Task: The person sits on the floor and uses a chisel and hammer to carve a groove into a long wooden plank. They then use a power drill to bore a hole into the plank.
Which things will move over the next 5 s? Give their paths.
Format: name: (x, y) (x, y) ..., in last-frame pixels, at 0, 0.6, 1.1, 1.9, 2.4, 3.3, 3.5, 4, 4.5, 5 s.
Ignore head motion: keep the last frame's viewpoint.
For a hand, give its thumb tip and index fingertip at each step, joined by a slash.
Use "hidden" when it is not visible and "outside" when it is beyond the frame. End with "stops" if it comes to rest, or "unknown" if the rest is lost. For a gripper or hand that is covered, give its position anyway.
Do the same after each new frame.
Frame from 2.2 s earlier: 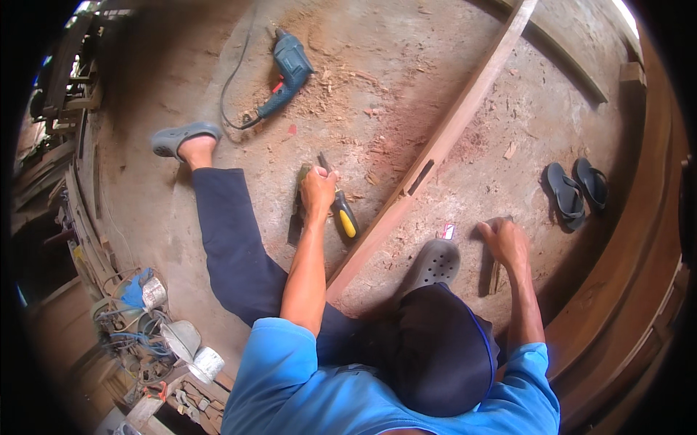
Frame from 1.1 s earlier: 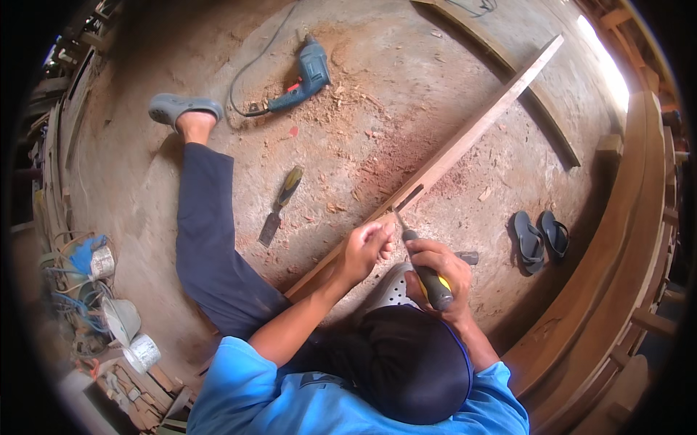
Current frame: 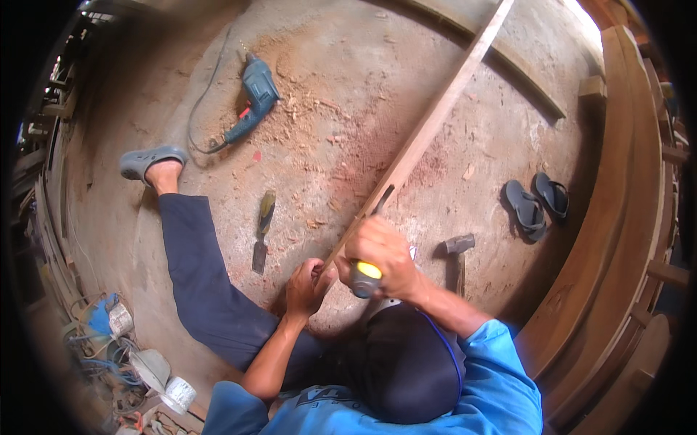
narrow chisel with black and yellow handle: (366, 274) (364, 257) (352, 266) (353, 248) (361, 240) (357, 264) (356, 249) (368, 236) (364, 264) (360, 254)
right hand: (338, 262)/(356, 254) (347, 253)/(360, 244) (335, 268)/(343, 255) (335, 250)/(347, 240) (340, 243)/(357, 235) (341, 262)/(353, 252) (341, 250)/(353, 242) (343, 239)/(359, 235) (336, 259)/(356, 252) (337, 248)/(354, 244)

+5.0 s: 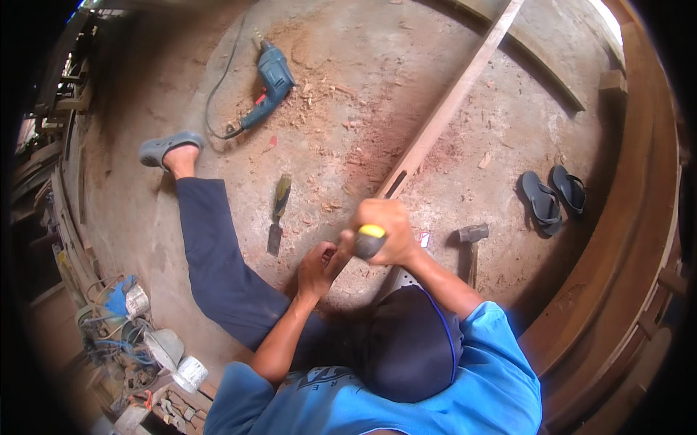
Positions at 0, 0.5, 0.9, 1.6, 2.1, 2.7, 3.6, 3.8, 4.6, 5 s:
narrow chisel with black and yellow handle: (369, 238) (425, 154) (423, 159) (422, 155) (416, 154) (421, 140) (455, 126) (447, 67) (417, 165) (419, 155)
left hand: (344, 252)/(336, 250) (346, 252)/(334, 248) (345, 252)/(335, 249) (343, 251)/(335, 248) (353, 240)/(339, 229) (408, 184)/(392, 151) (429, 147)/(415, 116) (401, 114)/(379, 98) (370, 240)/(355, 220) (371, 239)/(353, 219)
right hand: (346, 232)/(363, 229) (450, 107)/(444, 113) (456, 104)/(448, 113) (449, 94)/(442, 100) (446, 105)/(427, 122) (461, 100)/(425, 117) (514, 74)/(463, 76) (525, 15)/(473, 21) (431, 116)/(434, 125) (434, 104)/(434, 115)

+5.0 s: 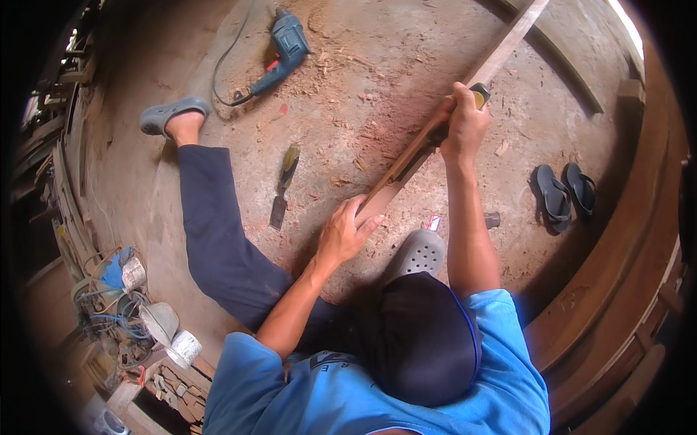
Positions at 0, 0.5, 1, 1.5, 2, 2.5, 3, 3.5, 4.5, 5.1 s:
narrow chisel with black and yellow handle: (440, 133) (437, 133) (444, 130) (461, 118) (464, 135) (443, 136) (438, 134) (445, 131) (439, 136) (434, 141)
left hand: (381, 218)/(362, 196) (407, 192)/(383, 162) (432, 148)/(431, 124) (444, 129)/(438, 101) (345, 189)/(331, 172) (363, 225)/(351, 209) (365, 224)/(351, 209) (364, 224)/(350, 210) (368, 229)/(353, 214) (365, 222)/(351, 210)
right hand: (460, 82)/(459, 94) (475, 86)/(457, 95) (470, 89)/(453, 101) (511, 63)/(479, 76) (497, 82)/(486, 91) (468, 87)/(460, 98) (466, 78)/(454, 95) (477, 71)/(462, 91) (470, 85)/(460, 102) (472, 80)/(454, 99)

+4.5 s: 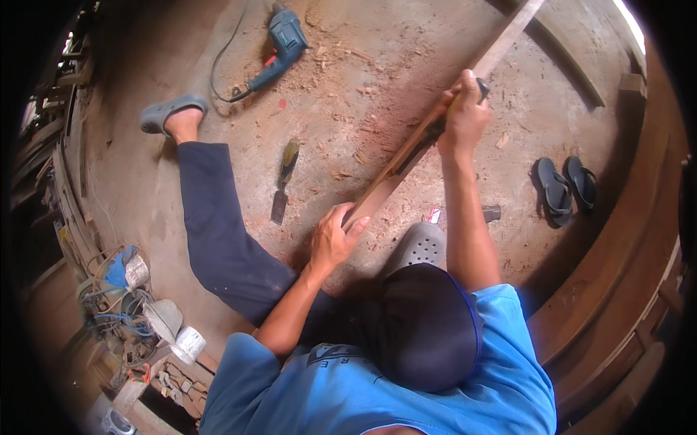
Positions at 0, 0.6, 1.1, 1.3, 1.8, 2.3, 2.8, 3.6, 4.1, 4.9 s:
narrow chisel with black and yellow handle: (438, 126) (433, 131) (456, 106) (472, 124) (446, 144) (438, 174) (410, 181) hidden hidden (398, 174)
left hand: (368, 219)/(353, 204) (365, 212)/(351, 200) (366, 215)/(351, 201) (366, 214)/(353, 200) (367, 216)/(354, 201) (368, 217)/(354, 200) (385, 193)/(370, 131) (410, 192)/(421, 173) (413, 210)/(423, 195) (387, 239)/(394, 225)
right hand: (469, 75)/(459, 92) (471, 70)/(453, 89) (502, 47)/(478, 66) (518, 63)/(494, 80) (474, 105)/(460, 111) (435, 165)/(442, 152) (368, 186)/(385, 170) (362, 207)/(369, 194) (367, 212)/(373, 209) (348, 248)/(356, 231)

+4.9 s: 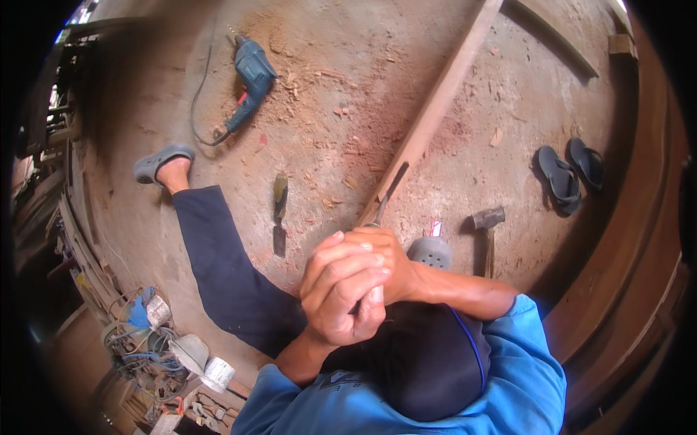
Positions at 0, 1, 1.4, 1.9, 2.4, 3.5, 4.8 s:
narrow chisel with black and yellow handle: (379, 214) (389, 201) (381, 216) (388, 194) (378, 204) (405, 278) (452, 145)
left hand: (372, 288)/(377, 274) (394, 280)/(404, 271) (388, 295)/(391, 290) (424, 258)/(430, 243) (398, 275)/(397, 266) (349, 315)/(318, 256) (368, 254)/(352, 234)
right hand: (341, 292)/(346, 275) (346, 280)/(346, 264) (350, 290)/(352, 273) (367, 266)/(359, 238) (352, 268)/(349, 254) (376, 312)/(385, 305) (492, 87)/(491, 97)

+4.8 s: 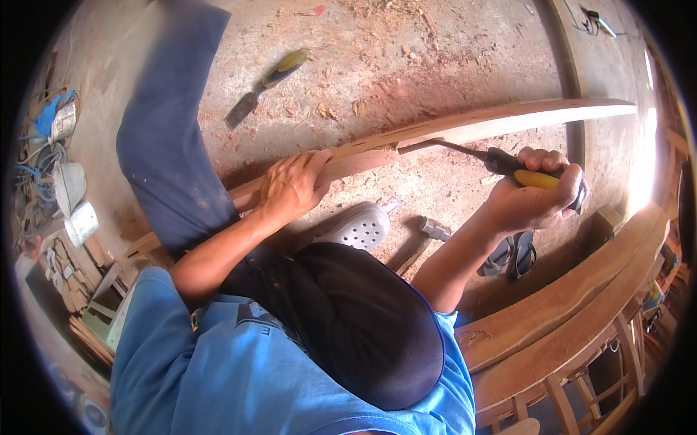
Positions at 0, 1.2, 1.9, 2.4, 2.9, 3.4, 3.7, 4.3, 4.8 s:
narrow chisel with black and yellow handle: (507, 165) (493, 148) (508, 143) (512, 138) (496, 141) (530, 134) (520, 139) (501, 136) (527, 135)
hammer with wooden handle: (425, 243) (425, 243) (449, 241) (568, 183) (537, 218) (571, 248) (606, 299) (559, 207) (579, 245)
left hand: (325, 184)/(327, 155) (509, 161)/(511, 136) (514, 186)/(511, 162) (505, 176)/(502, 156) (523, 180)/(508, 166) (539, 169)/(526, 147) (524, 172)/(520, 150) (515, 177)/(508, 158) (521, 154)/(515, 149)
right hand: (571, 166)/(563, 168) (518, 194)/(521, 177) (436, 244)/(435, 249) (561, 194)/(559, 200) (514, 220)/(517, 225) (537, 249)/(543, 246) (649, 268)/(651, 266) (535, 205)/(537, 209) (551, 236)/(554, 238)

